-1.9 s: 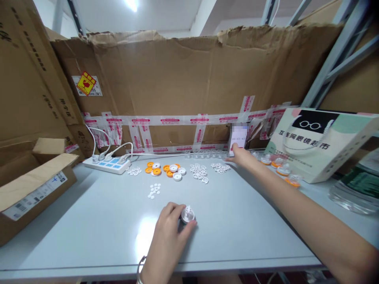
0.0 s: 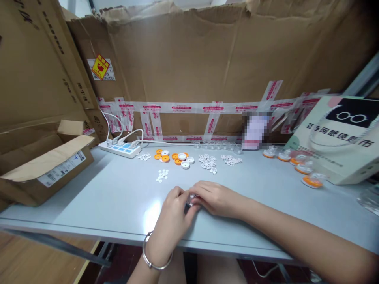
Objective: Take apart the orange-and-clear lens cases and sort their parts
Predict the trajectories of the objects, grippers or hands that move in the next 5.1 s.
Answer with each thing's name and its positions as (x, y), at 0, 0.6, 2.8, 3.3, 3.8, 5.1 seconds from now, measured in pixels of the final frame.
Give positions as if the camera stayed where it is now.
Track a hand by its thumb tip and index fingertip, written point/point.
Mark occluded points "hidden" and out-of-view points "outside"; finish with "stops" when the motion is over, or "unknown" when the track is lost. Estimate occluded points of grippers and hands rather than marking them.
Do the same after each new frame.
small clear cap with white insert: (192, 196) (199, 177) (237, 164) (233, 159) (215, 164) (197, 174)
left hand: (195, 204)/(195, 203) (202, 206)/(196, 186) (241, 173)/(241, 164) (240, 168)/(238, 162) (218, 171)/(217, 164) (191, 176)/(197, 174)
right hand: (194, 197)/(191, 197) (196, 182)/(199, 178) unknown

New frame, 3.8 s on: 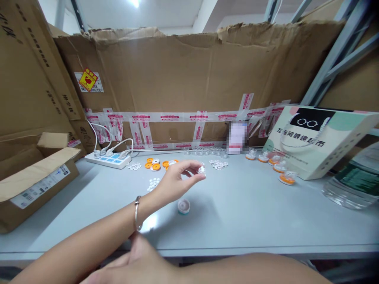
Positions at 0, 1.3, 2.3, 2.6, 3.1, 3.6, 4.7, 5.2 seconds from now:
small clear cap with white insert: (201, 170) (186, 181) (181, 177) (179, 176) (178, 168) (184, 174) (186, 177) (187, 179)
small white plastic clip: hidden hidden (190, 174) (216, 144) (206, 168) hidden hidden hidden
left hand: (204, 177)/(203, 170) (181, 183)/(187, 182) (181, 182)/(181, 178) (178, 180)/(181, 175) (176, 173)/(178, 166) (182, 177)/(183, 176) (179, 180)/(188, 176) (178, 182)/(188, 177)
right hand: outside/(112, 240) (186, 178)/(179, 183) (188, 175)/(190, 177) (214, 148)/(213, 147) (207, 166)/(205, 169) (185, 175)/(182, 175) (187, 174)/(178, 176) (187, 173)/(179, 177)

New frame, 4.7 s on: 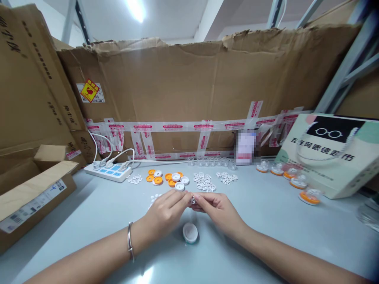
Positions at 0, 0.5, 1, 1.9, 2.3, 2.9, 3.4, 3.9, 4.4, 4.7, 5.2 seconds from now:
teal round case base: (190, 238) (190, 238) (190, 238) (190, 238) (190, 238) hidden hidden hidden hidden (190, 220) (191, 220)
white round case cover: (190, 232) (190, 232) (190, 232) (190, 232) (190, 232) (191, 227) (191, 225) (192, 218) (192, 214) (193, 214) (194, 183)
small clear cap with white insert: (193, 200) (194, 202) (195, 202) (190, 197) (211, 177) hidden hidden hidden hidden hidden hidden
left hand: (185, 204)/(196, 199) (184, 204)/(195, 199) (188, 208)/(196, 201) (187, 203)/(192, 195) (191, 215)/(197, 196) (194, 252)/(201, 222) (193, 247)/(198, 218) (195, 233)/(190, 215) (194, 226)/(190, 214) (191, 227)/(191, 216) (187, 228)/(190, 216)
right hand: (194, 197)/(183, 197) (195, 196)/(185, 198) (191, 203)/(188, 202) (194, 193)/(193, 194) (210, 178)/(210, 180) (235, 181)/(242, 184) (221, 176)/(233, 181) (194, 236)/(195, 216) (195, 226)/(193, 216) (197, 225)/(193, 214) (193, 188)/(195, 182)

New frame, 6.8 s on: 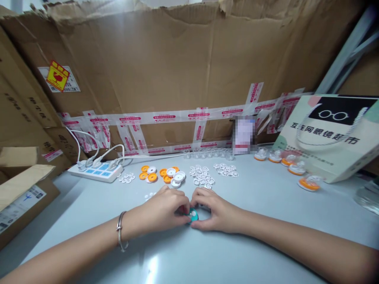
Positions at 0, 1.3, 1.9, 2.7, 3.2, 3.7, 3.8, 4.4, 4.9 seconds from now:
tiny white gear: (191, 215) (147, 201) hidden hidden hidden hidden hidden hidden hidden
tiny white gear: (194, 213) (194, 211) (193, 210) hidden hidden (177, 196) (161, 196) (153, 204) hidden
left hand: (190, 220)/(188, 218) (144, 198)/(145, 201) (167, 200)/(165, 201) (193, 212)/(192, 212) (193, 210)/(188, 212) (174, 199)/(174, 201) (160, 197)/(161, 199) (151, 210)/(148, 214) (192, 209)/(185, 211)
right hand: (193, 228)/(192, 214) (190, 222)/(195, 211) (188, 225)/(194, 209) (192, 224)/(198, 213) (196, 218)/(196, 213) stops

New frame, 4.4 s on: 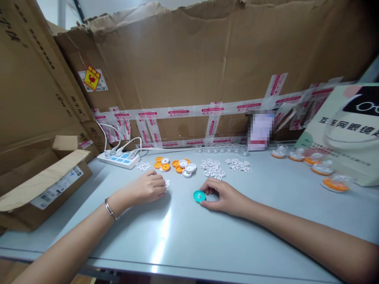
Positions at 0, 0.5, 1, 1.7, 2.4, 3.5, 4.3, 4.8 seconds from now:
teal round case base: (200, 196) (200, 198) (203, 195) (203, 195) (200, 196) (199, 195) (198, 188) (156, 164)
left hand: (165, 191)/(162, 194) (201, 193)/(195, 195) (199, 193)/(194, 197) (200, 194)/(194, 197) (140, 178)/(141, 180) (202, 206)/(199, 189) (201, 196)/(202, 186) (156, 167)/(159, 161)
right hand: (204, 203)/(203, 197) (204, 202)/(204, 196) (204, 202)/(204, 196) (204, 201)/(205, 196) (203, 202)/(204, 196) (240, 150)/(243, 154) (274, 150)/(279, 143) (273, 156)/(273, 152)

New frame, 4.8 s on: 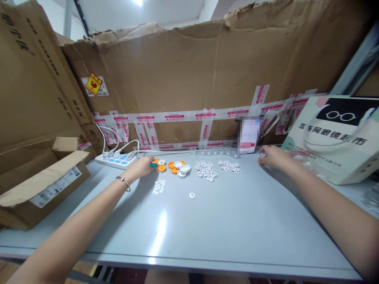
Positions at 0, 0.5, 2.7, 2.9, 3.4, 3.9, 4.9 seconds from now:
orange-and-clear lens case: (263, 155) (256, 174) (200, 192) (200, 193) (198, 192) stops
left hand: (153, 168)/(155, 162) (170, 168)/(170, 164) (133, 156)/(134, 157) (125, 165)/(130, 162) (127, 165)/(134, 167) (128, 164)/(134, 165) (203, 206)/(199, 186)
right hand: (261, 158)/(260, 154) (254, 174)/(252, 173) (199, 202)/(198, 191) (199, 203)/(199, 192) (199, 202)/(197, 191) (198, 201)/(197, 191) (197, 197)/(201, 190)

